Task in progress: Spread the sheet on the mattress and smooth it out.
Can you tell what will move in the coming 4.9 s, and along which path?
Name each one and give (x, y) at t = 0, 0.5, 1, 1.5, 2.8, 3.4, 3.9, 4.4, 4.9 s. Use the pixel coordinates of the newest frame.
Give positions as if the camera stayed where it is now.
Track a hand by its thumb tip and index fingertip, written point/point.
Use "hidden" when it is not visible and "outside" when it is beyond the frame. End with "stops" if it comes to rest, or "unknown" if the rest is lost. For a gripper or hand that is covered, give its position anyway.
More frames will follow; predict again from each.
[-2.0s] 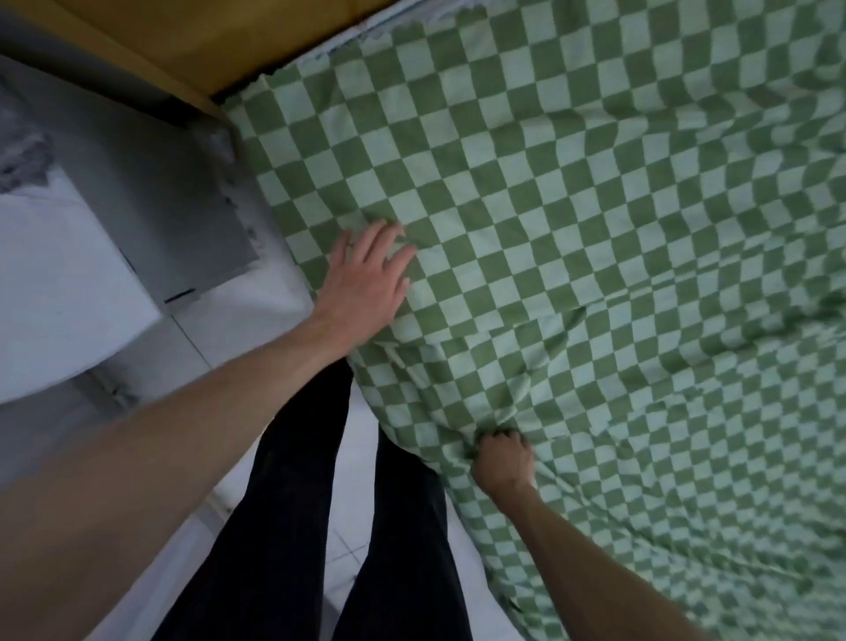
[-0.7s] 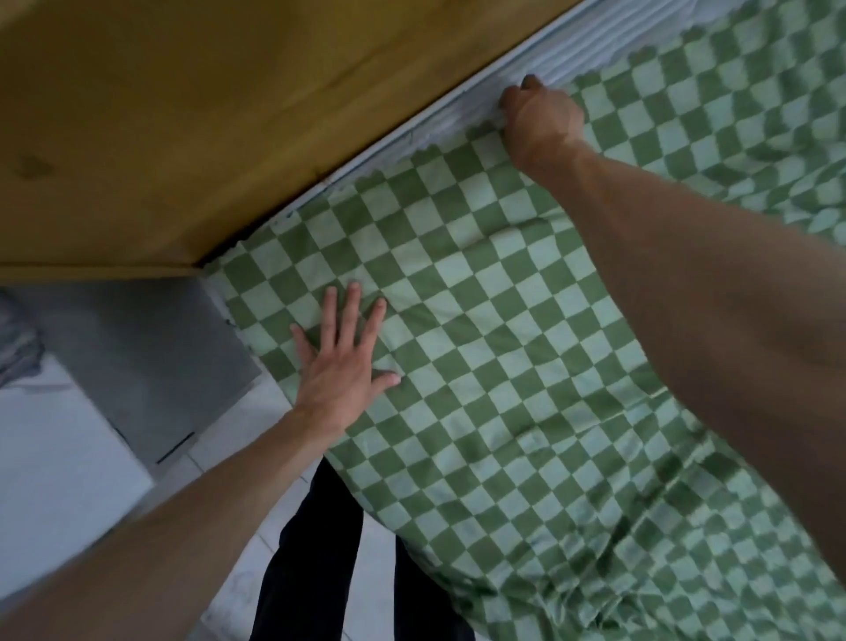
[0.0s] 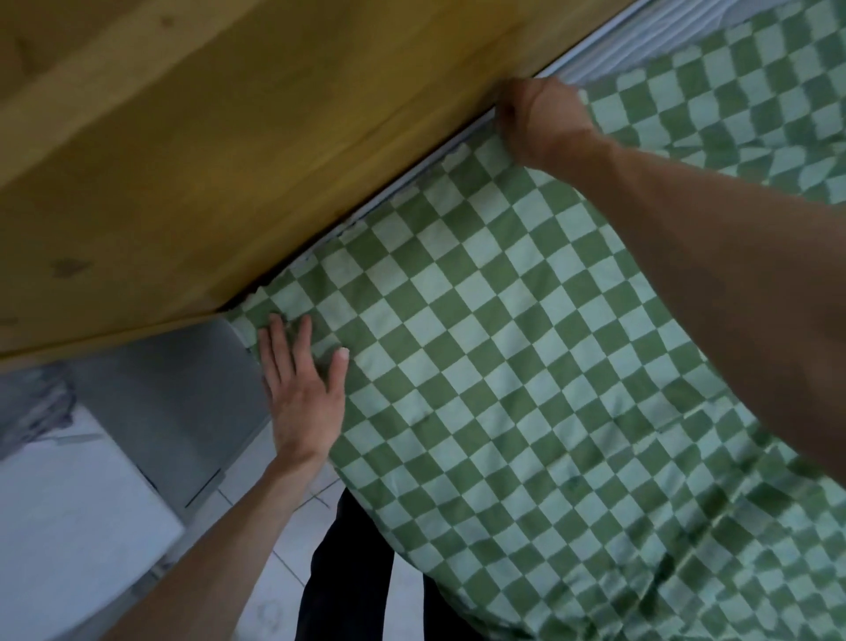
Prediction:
green checkered bed sheet: (555, 370) (539, 387) (611, 386) (642, 504) (601, 583) (609, 596) (590, 567) (590, 544) (606, 555)
left hand: (343, 350)/(304, 319) (315, 334)/(272, 314) (463, 520)/(512, 472) (446, 533)/(510, 467) (527, 550)/(509, 477) (533, 556)/(516, 488) (527, 606)/(524, 546) (523, 628)/(525, 563) (535, 635)/(544, 578)
right hand: (516, 104)/(516, 109) (510, 113)/(515, 96) (591, 428)/(611, 403) outside outside outside outside outside outside

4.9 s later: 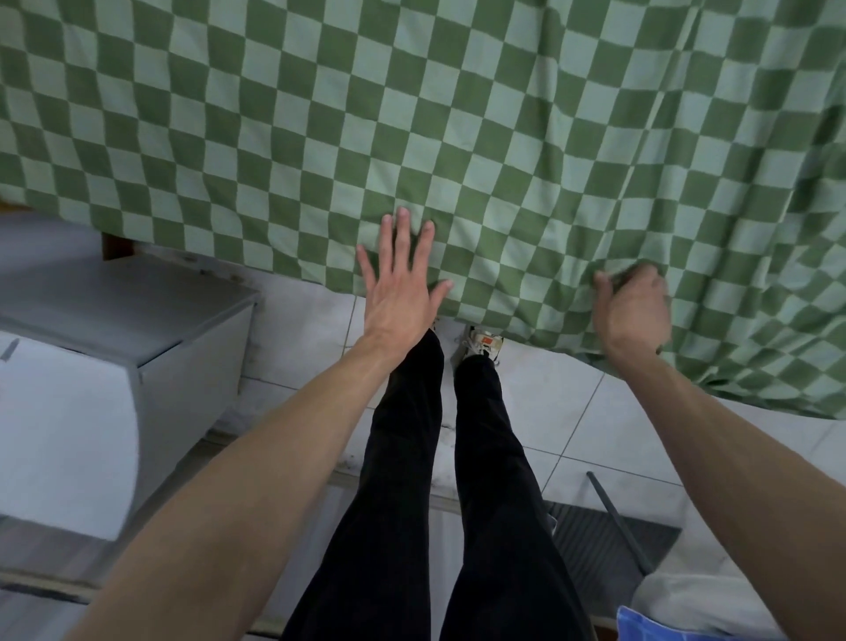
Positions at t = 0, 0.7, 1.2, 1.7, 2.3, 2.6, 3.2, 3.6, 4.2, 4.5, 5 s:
green checkered bed sheet: (476, 159) (508, 154) (607, 158) (780, 207) (835, 241) (812, 237) outside outside outside outside outside
left hand: (449, 278)/(421, 222) (462, 280)/(439, 225) (586, 325)/(587, 283) (650, 295)/(592, 279) (708, 312)/(668, 280) (763, 350)/(737, 290) outside outside outside outside outside
right hand: (606, 270)/(629, 284) (669, 253)/(668, 267) (777, 321)/(824, 330) outside outside outside outside outside outside outside outside

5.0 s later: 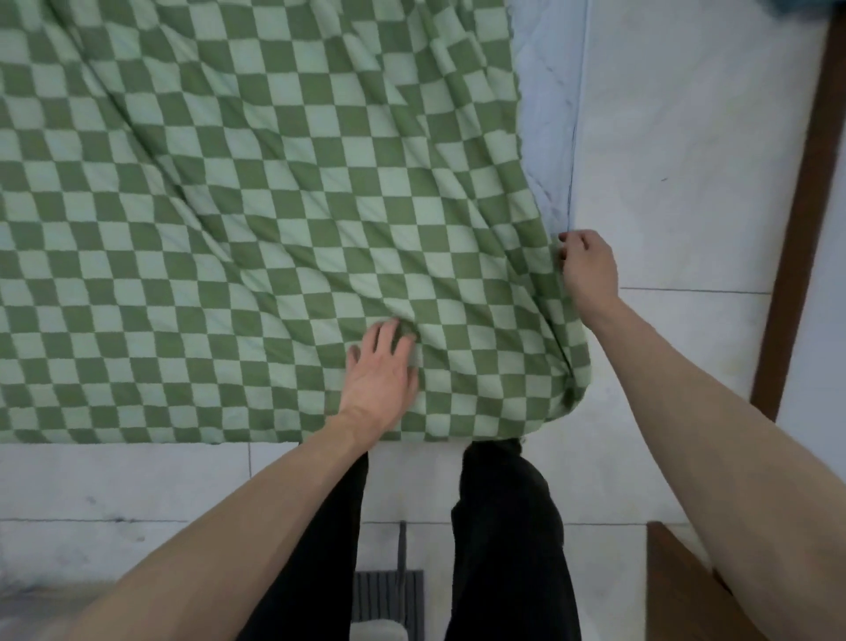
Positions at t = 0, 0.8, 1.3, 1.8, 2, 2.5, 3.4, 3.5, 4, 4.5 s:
green checkered bed sheet: (278, 211) (410, 209) (392, 212) (376, 170) (379, 130) outside outside outside outside outside
left hand: (415, 368)/(407, 339) (561, 312)/(511, 307) (566, 297)/(555, 294) (572, 284)/(572, 279) (589, 209)/(586, 211) outside outside outside outside outside
right hand: (575, 242)/(562, 240) (645, 188)/(642, 198) (649, 116)/(648, 126) (689, 87)/(670, 87) outside outside outside outside outside outside

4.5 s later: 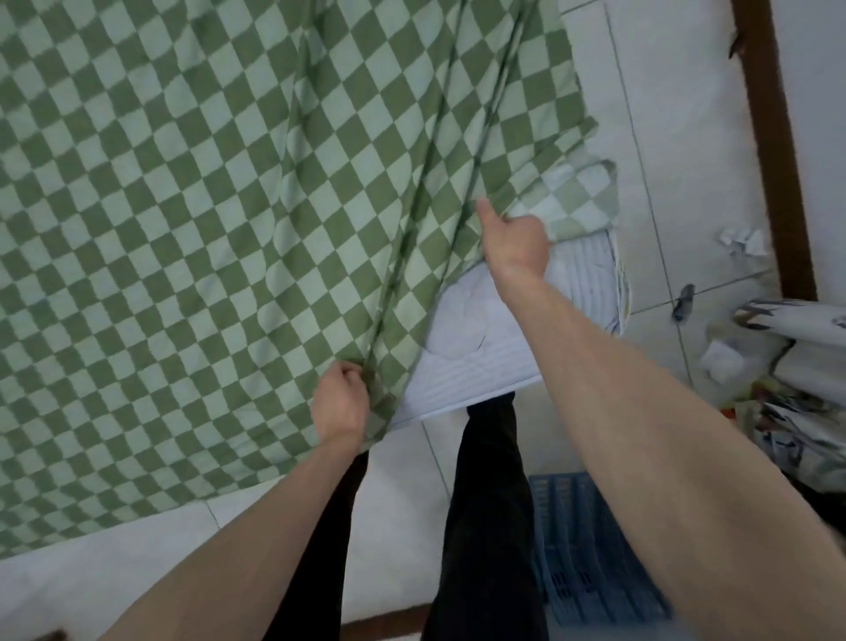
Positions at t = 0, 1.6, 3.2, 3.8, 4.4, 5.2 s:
green checkered bed sheet: (251, 225) (335, 249) (159, 173) stops
left hand: (344, 374)/(355, 374) (484, 355)/(458, 336) outside outside unknown
right hand: (488, 195)/(486, 228) (674, 375)/(683, 380) outside unknown

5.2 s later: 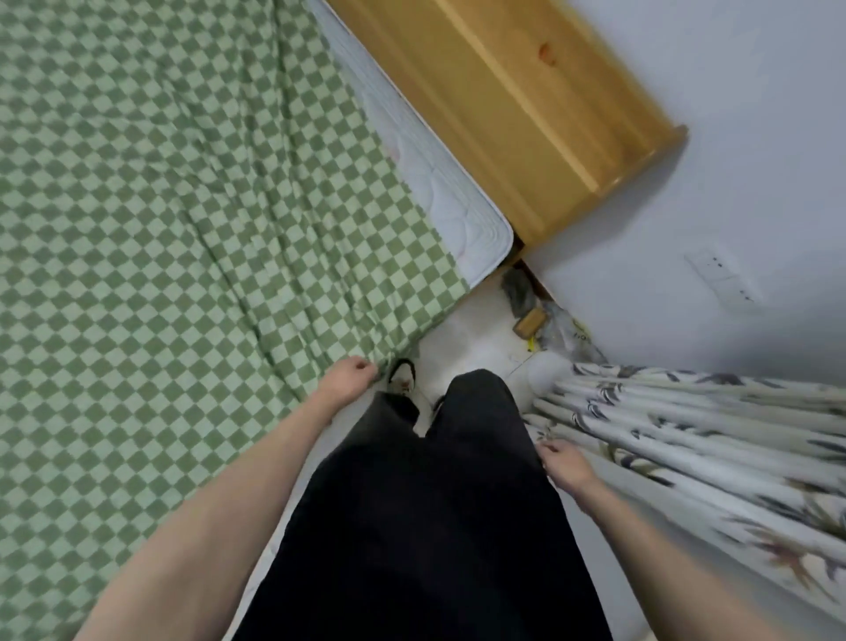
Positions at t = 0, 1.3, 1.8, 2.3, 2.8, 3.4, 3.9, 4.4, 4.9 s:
green checkered bed sheet: (172, 251) (298, 226) (314, 207) (329, 208) (331, 215) (312, 231) (308, 201) (297, 213) (288, 230)
left hand: (374, 369)/(374, 381) (446, 281)/(431, 281) (449, 267)/(439, 257) (458, 271)/(452, 248) (428, 267)/(411, 255) (410, 274)/(398, 278) (385, 228)/(370, 234) (377, 216)/(378, 225) (390, 245)/(379, 252)
right hand: (537, 449)/(530, 465) (450, 270)/(460, 267) (484, 253)/(488, 261) (507, 237)/(511, 246) (520, 252)/(518, 247) (508, 247)/(519, 247) (426, 141)/(426, 132) (430, 133)/(430, 134) (425, 129)/(428, 128)

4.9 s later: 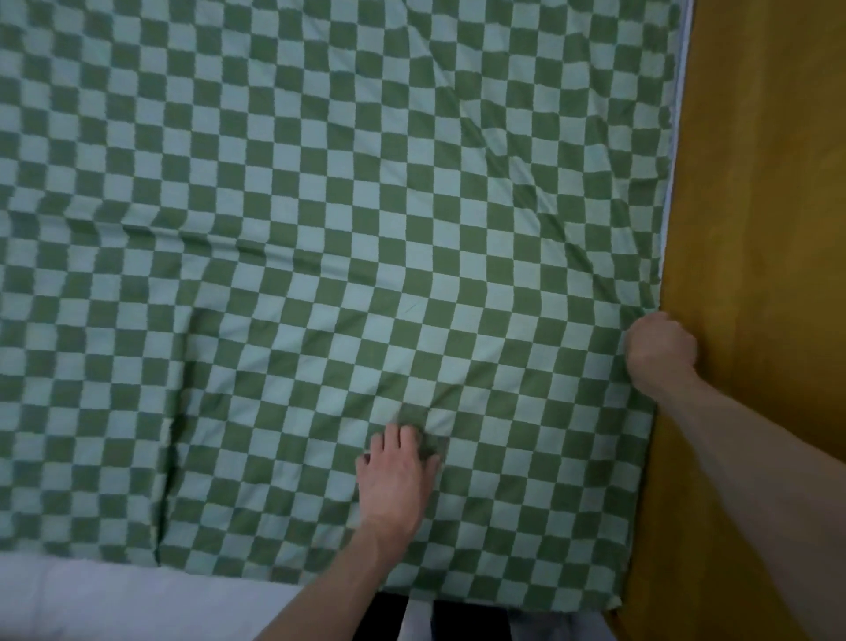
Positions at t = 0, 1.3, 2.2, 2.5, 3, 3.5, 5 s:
green checkered bed sheet: (330, 291) (354, 355) (388, 383) (397, 365) (366, 287) (400, 128) outside
left hand: (436, 450)/(415, 437) (417, 583)/(425, 599) (524, 611)/(534, 627) (532, 622)/outside (404, 321)/(387, 301) (536, 200)/(520, 156) (600, 27)/outside
right hand: (650, 341)/(655, 341) (525, 560)/(514, 554) (576, 564)/(570, 552) (587, 567)/(576, 554) (452, 271)/(457, 234) (551, 98)/(585, 67) outside

